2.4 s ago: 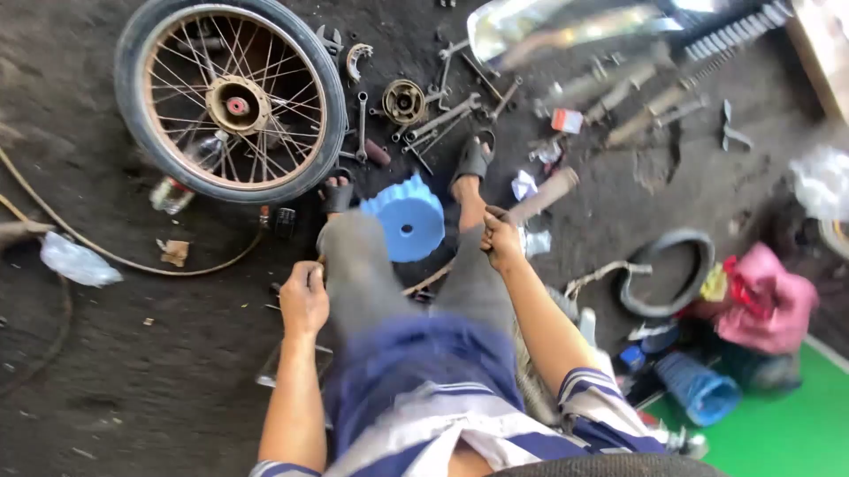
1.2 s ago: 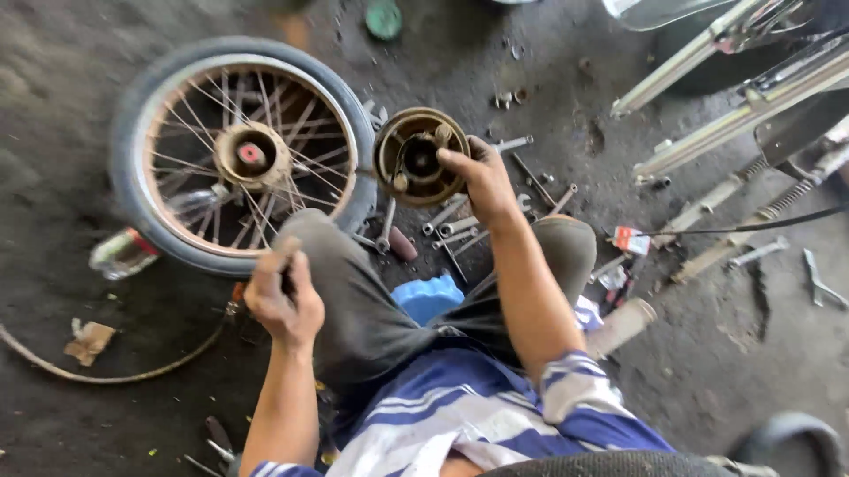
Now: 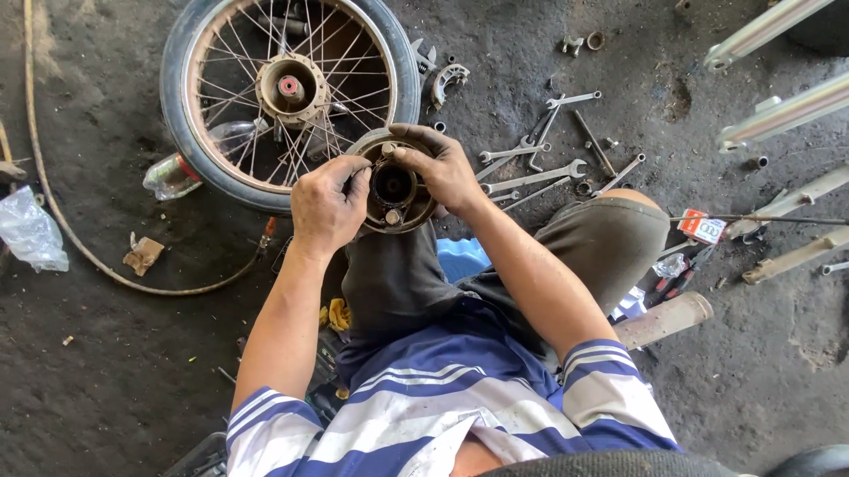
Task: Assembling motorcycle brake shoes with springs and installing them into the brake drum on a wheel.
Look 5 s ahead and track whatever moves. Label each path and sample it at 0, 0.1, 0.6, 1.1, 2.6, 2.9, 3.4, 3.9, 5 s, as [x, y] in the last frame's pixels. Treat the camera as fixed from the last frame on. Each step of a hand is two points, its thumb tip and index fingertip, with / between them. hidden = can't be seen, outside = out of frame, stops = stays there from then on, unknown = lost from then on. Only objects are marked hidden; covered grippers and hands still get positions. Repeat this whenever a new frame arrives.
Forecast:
round metal brake backing plate: [393, 182] [393, 182] [395, 197] [381, 186] [396, 184] [378, 190] [376, 191] [385, 191] [487, 169]
left hand: [365, 167]/[371, 167] [365, 167]/[369, 167] [387, 141]/[382, 141] [350, 130]/[349, 131] [369, 182]/[378, 190] [335, 138]/[337, 147] [339, 165]/[346, 168] [375, 158]/[372, 152] [465, 116]/[466, 87]
right hand: [393, 150]/[392, 125] [392, 150]/[391, 126] [386, 150]/[385, 129] [382, 149]/[380, 129] [382, 151]/[380, 128] [373, 155]/[372, 131] [370, 154]/[367, 132] [380, 147]/[371, 131] [330, 148]/[354, 154]

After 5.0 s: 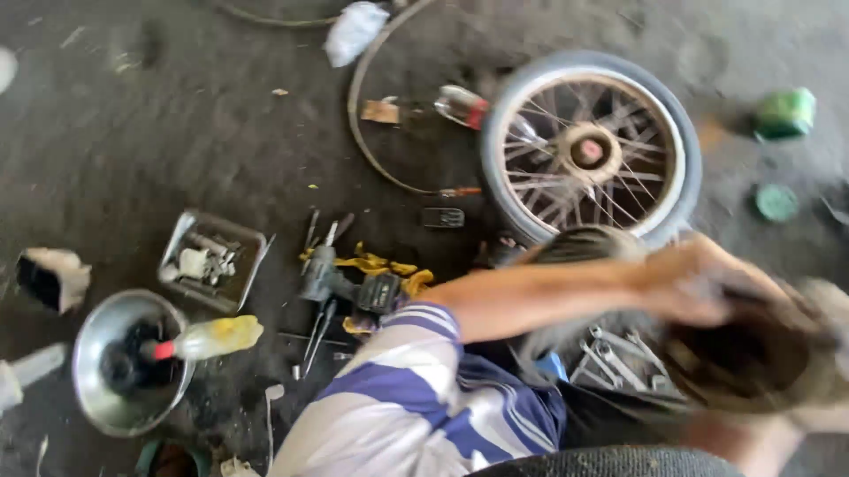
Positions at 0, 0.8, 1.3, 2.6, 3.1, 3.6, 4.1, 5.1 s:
round metal brake backing plate: [743, 355] outside outside outside outside outside outside outside
left hand: [745, 308]/[790, 300] outside outside outside outside [715, 465]/outside outside outside
right hand: [652, 218]/[656, 238] outside outside outside outside outside outside outside

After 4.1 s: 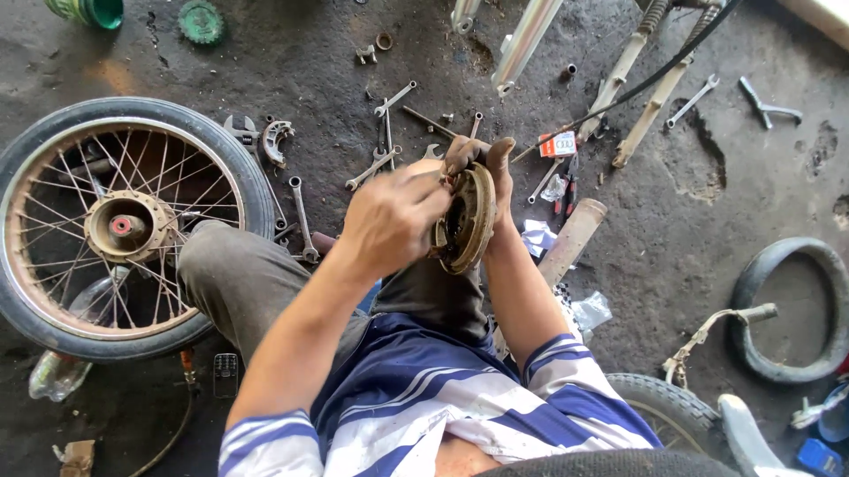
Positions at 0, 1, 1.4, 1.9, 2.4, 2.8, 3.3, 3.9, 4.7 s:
left hand: [442, 191]/[445, 205] [437, 181]/[442, 183] [435, 194]/[444, 201] [422, 147]/[435, 156] [420, 202]/[433, 199] [422, 151]/[435, 164] [422, 198]/[425, 198] [411, 218]/[422, 222] [414, 221]/[423, 227]
right hand: [509, 140]/[451, 171] [505, 137]/[453, 168] [502, 135]/[450, 167] [502, 141]/[453, 172] [500, 140]/[451, 170] [493, 134]/[451, 167] [499, 140]/[450, 170] stops

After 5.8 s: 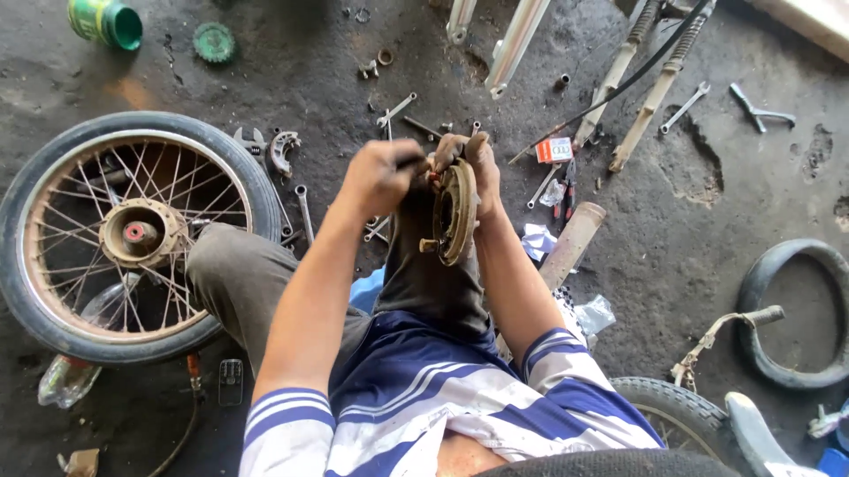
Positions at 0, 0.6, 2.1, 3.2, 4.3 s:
left hand: [418, 168]/[423, 170] [415, 212]/[422, 208] [426, 205]/[426, 206] [428, 180]/[434, 181] [406, 175]/[409, 193]
right hand: [484, 130]/[442, 168] [490, 133]/[445, 168] [487, 136]/[445, 165] [495, 138]/[446, 176] [506, 133]/[452, 165]

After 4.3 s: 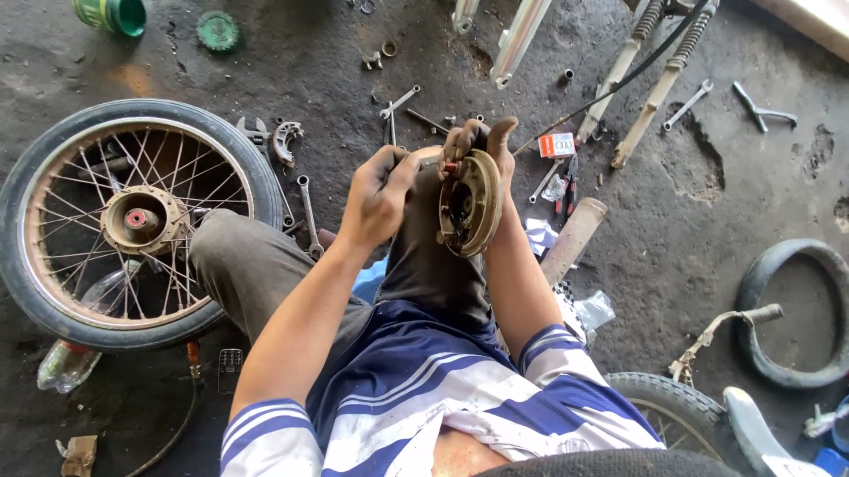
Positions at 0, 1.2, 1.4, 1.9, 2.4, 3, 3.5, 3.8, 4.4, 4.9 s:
round metal brake backing plate: [471, 203] [464, 297] [473, 304] [404, 177] [351, 157] [336, 146] stops
curved metal brake shoe: [281, 138] [281, 138] [281, 138] [281, 138] [281, 138] [287, 137] [261, 109] [291, 112] [313, 113] [266, 128]
curved metal brake shoe: hidden hidden hidden hidden hidden hidden [283, 113] [320, 113] [359, 124] [313, 132]
left hand: [415, 158]/[417, 177] [438, 270]/[438, 264] [450, 286]/[445, 271] [391, 205]/[407, 220] [362, 187]/[359, 188] [291, 155]/[282, 149] [292, 135]/[278, 131] [299, 126]/[294, 109] [324, 125]/[325, 127] [293, 149]/[276, 136]
right hand: [516, 119]/[460, 151] [523, 236]/[450, 257] [510, 238]/[455, 266] [403, 124]/[383, 140] [352, 148]/[355, 137] [309, 135]/[312, 135] [276, 122]/[286, 127] [313, 109]/[309, 116] [353, 128]/[346, 120] [303, 132]/[295, 118]

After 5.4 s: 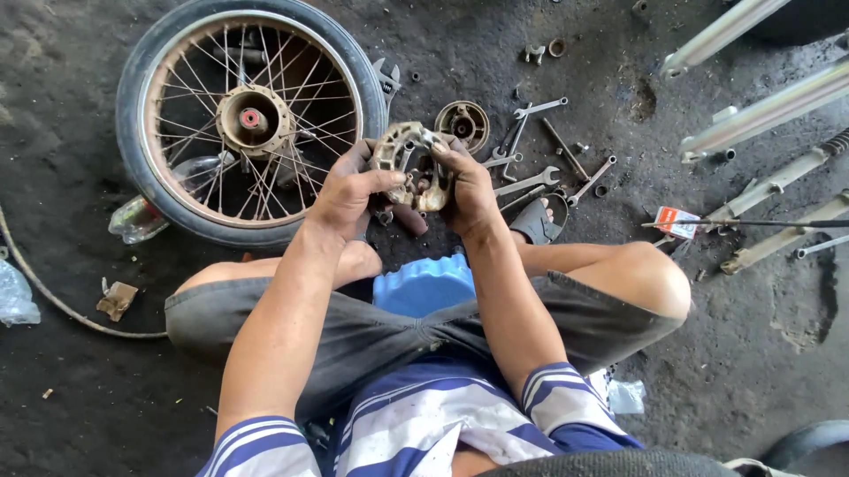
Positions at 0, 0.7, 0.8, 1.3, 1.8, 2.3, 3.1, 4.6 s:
curved metal brake shoe: [391, 152] [395, 171] [395, 174] [417, 197] [422, 197] [410, 192] [415, 172] [440, 180]
curved metal brake shoe: [436, 172] [440, 189] [440, 193] [455, 216] [455, 217] [473, 218] [448, 233] [454, 235]
left hand: [425, 182]/[410, 159] [412, 191]/[405, 161] [409, 194]/[404, 163] [426, 225]/[426, 175] [436, 225]/[432, 169] [426, 219]/[421, 179] [422, 201]/[415, 157] [431, 201]/[433, 166]
right hand: [432, 148]/[430, 136] [429, 174]/[438, 144] [430, 172]/[435, 152] [459, 183]/[449, 169] [456, 191]/[456, 182] [476, 194]/[473, 175] [432, 201]/[432, 205] [437, 198]/[435, 202]

